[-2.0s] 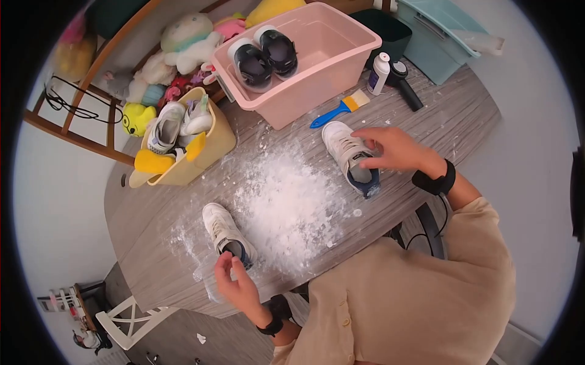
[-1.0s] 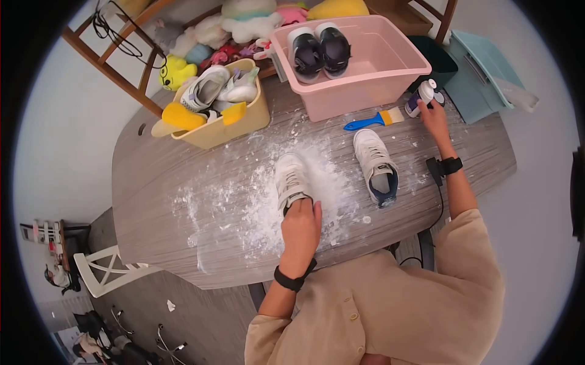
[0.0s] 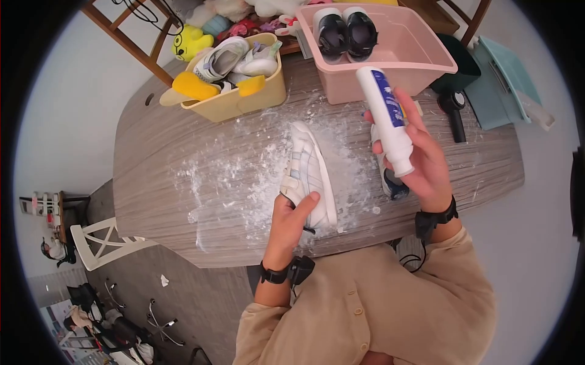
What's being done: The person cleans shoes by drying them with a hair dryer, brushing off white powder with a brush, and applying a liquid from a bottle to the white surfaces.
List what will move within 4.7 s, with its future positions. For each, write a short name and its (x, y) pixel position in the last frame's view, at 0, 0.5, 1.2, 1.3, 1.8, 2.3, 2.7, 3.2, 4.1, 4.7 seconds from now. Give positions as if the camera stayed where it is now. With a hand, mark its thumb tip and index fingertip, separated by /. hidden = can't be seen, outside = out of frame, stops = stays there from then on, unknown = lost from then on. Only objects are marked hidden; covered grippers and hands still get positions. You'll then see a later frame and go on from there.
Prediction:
white sneaker with blue stripes: (309, 175) (308, 168) (308, 129) (305, 120) (296, 113) (296, 113) (294, 113) (297, 114) (300, 117) (302, 119)
white bottle with blue label: (385, 119) (440, 114) (390, 102) (387, 100) (357, 108) (346, 112) (342, 122) (341, 122) (359, 110) (362, 106)
left hand: (315, 193)/(313, 177) (317, 193)/(317, 185) (314, 154)/(311, 149) (312, 143)/(309, 140) (305, 136)/(301, 139) (306, 137)/(301, 143) (304, 137)/(302, 133) (304, 139)/(302, 130) (305, 137)/(308, 137) (308, 139)/(309, 143)
right hand: (415, 124)/(390, 93) (463, 127)/(422, 99) (370, 132)/(375, 101) (370, 131)/(375, 95) (361, 132)/(358, 103) (351, 136)/(350, 113) (347, 152)/(343, 125) (346, 151)/(346, 117) (356, 135)/(360, 103) (357, 128)/(364, 98)

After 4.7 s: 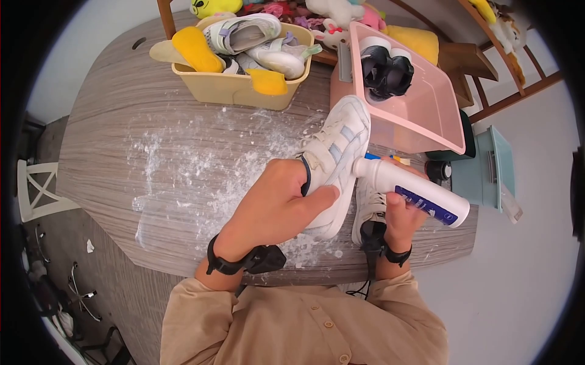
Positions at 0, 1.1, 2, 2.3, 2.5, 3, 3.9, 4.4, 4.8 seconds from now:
white sneaker with blue stripes: (333, 162) (343, 176) (362, 175) (355, 162) (353, 169) (351, 175) (338, 165) (338, 171) (341, 172)
white bottle with blue label: (414, 190) (431, 181) (447, 166) (450, 194) (444, 199) (438, 208) (440, 192) (440, 176) (439, 160)
left hand: (331, 189)/(325, 189) (335, 204)/(329, 197) (350, 175)/(350, 177) (345, 163)/(349, 161) (343, 168)/(344, 170) (343, 177)/(335, 189) (335, 197)/(321, 195) (330, 205)/(323, 196) (330, 205)/(335, 189)
right hand: (385, 197)/(397, 164) (417, 183)/(419, 158) (458, 176)/(433, 141) (438, 204)/(440, 163) (423, 210)/(435, 170) (408, 208)/(428, 172) (412, 185)/(429, 161) (421, 172)/(429, 162) (437, 163)/(425, 148)

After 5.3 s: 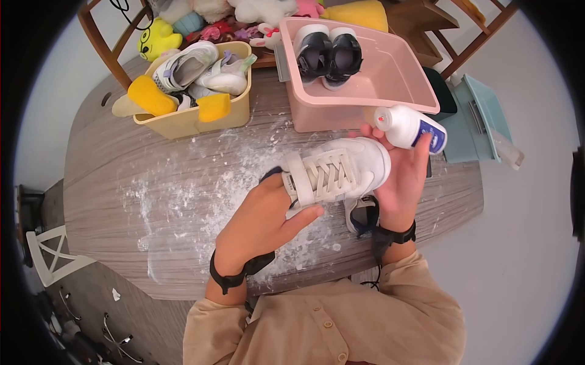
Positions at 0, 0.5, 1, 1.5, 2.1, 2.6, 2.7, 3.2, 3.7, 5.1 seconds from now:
white sneaker with blue stripes: (325, 175) (297, 164) (273, 162) (264, 159) (257, 162) (253, 168) (252, 170) (246, 172) (248, 176) (274, 170)
white bottle with blue label: (411, 130) (473, 149) (430, 152) (408, 180) (389, 196) (402, 167) (402, 159) (399, 162) (395, 153) (372, 134)
left hand: (319, 209)/(322, 183) (292, 170)/(295, 164) (272, 165)/(274, 160) (259, 160)/(264, 156) (251, 163)/(255, 159) (256, 173)/(256, 168) (255, 175)/(254, 169) (250, 175)/(248, 174) (257, 184)/(253, 179) (281, 206)/(280, 189)
right hand: (433, 137)/(384, 113) (483, 164)/(465, 131) (442, 164)/(410, 137) (389, 204)/(387, 151) (352, 211)/(369, 165) (391, 186)/(380, 143) (397, 175)/(391, 140) (386, 175)/(401, 140) (385, 165)/(390, 142) (393, 133)/(353, 123)

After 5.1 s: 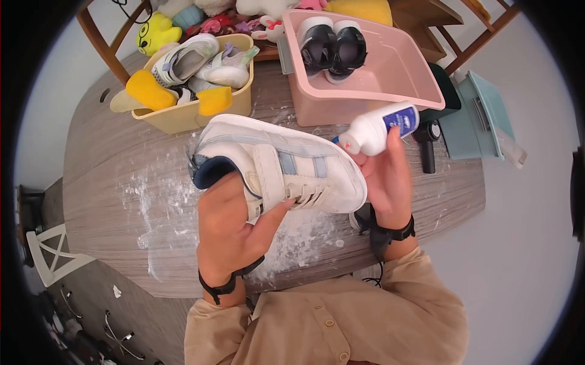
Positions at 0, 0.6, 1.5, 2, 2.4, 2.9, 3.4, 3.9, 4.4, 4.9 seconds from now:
white sneaker with blue stripes: (279, 166) (315, 162) (255, 164) (244, 167) (239, 168) (236, 170) (232, 172) (240, 171) (242, 172) (247, 165)
white bottle with blue label: (379, 129) (420, 152) (422, 157) (395, 164) (389, 173) (390, 177) (393, 199) (393, 207) (387, 221) (378, 216)
left hand: (287, 203)/(285, 186) (328, 197)/(320, 174) (265, 164)/(264, 159) (258, 165)/(261, 162) (258, 168)/(260, 171) (262, 176)/(262, 173) (269, 191)/(263, 181) (284, 190)/(256, 165) (289, 198)/(277, 181) (291, 196)/(281, 177)
right hand: (401, 128)/(360, 117) (429, 163)/(388, 124) (420, 174)/(408, 137) (383, 186)/(376, 141) (368, 192)/(368, 148) (364, 199)/(373, 147) (375, 227)/(377, 170) (371, 236)/(380, 179) (358, 244)/(373, 193) (351, 241)/(359, 185)

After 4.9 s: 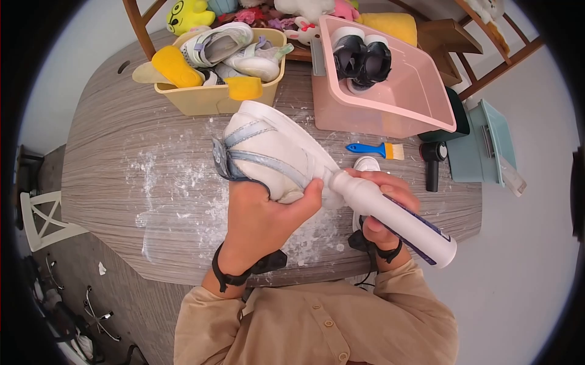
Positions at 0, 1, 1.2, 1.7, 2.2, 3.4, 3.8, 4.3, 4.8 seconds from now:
white sneaker with blue stripes: (278, 153) (279, 154) (281, 154) (294, 160) (305, 165) (343, 191) (345, 192) (327, 181) (319, 185)
white bottle with blue label: (396, 217) (394, 206) (396, 203) (400, 209) (404, 211) (398, 147) (408, 159) (454, 183) (396, 233)
left hand: (316, 189)/(309, 170) (322, 190)/(315, 183) (325, 190)/(319, 183) (334, 196)/(329, 186) (340, 208)/(337, 185) (362, 234)/(361, 208) (361, 200)/(355, 193) (337, 182)/(332, 181) (324, 166)/(319, 193)
right hand: (368, 238)/(382, 187) (364, 221)/(378, 176) (374, 226)/(378, 171) (372, 228)/(385, 177) (380, 237)/(392, 178) (413, 149)/(368, 131) (420, 165)/(377, 136) (451, 200)/(442, 156) (351, 231)/(387, 200)

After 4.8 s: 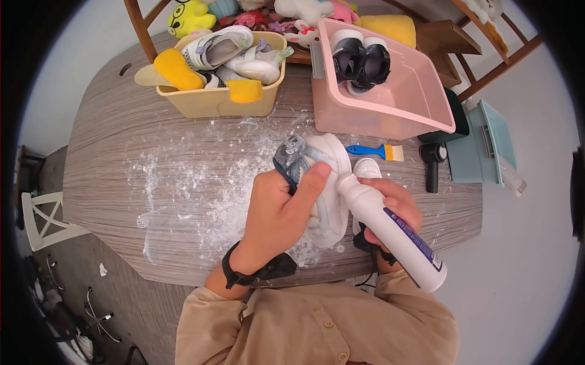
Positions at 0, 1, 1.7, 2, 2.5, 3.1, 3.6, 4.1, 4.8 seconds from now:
white sneaker with blue stripes: (318, 185) (322, 179) (355, 190) (356, 196) (336, 176) (313, 168) (316, 173) (313, 172) (313, 168)
white bottle with blue label: (394, 232) (410, 231) (398, 150) (419, 167) (433, 178) (395, 232) (391, 242) stops
left hand: (322, 167)/(318, 194) (343, 204)/(340, 196) (369, 225)/(368, 196) (372, 241)/(369, 206) (337, 169)/(346, 162) (310, 160)/(321, 150) (316, 164)/(325, 156) (320, 168)/(323, 156) (329, 174)/(327, 166)
right hand: (349, 231)/(385, 199) (368, 243)/(408, 201) (413, 153)/(370, 139) (422, 177)/(380, 149) (430, 195)/(421, 149) (367, 246)/(399, 205) (355, 247)/(391, 212) (358, 244)/(401, 213) (363, 241)/(390, 205)

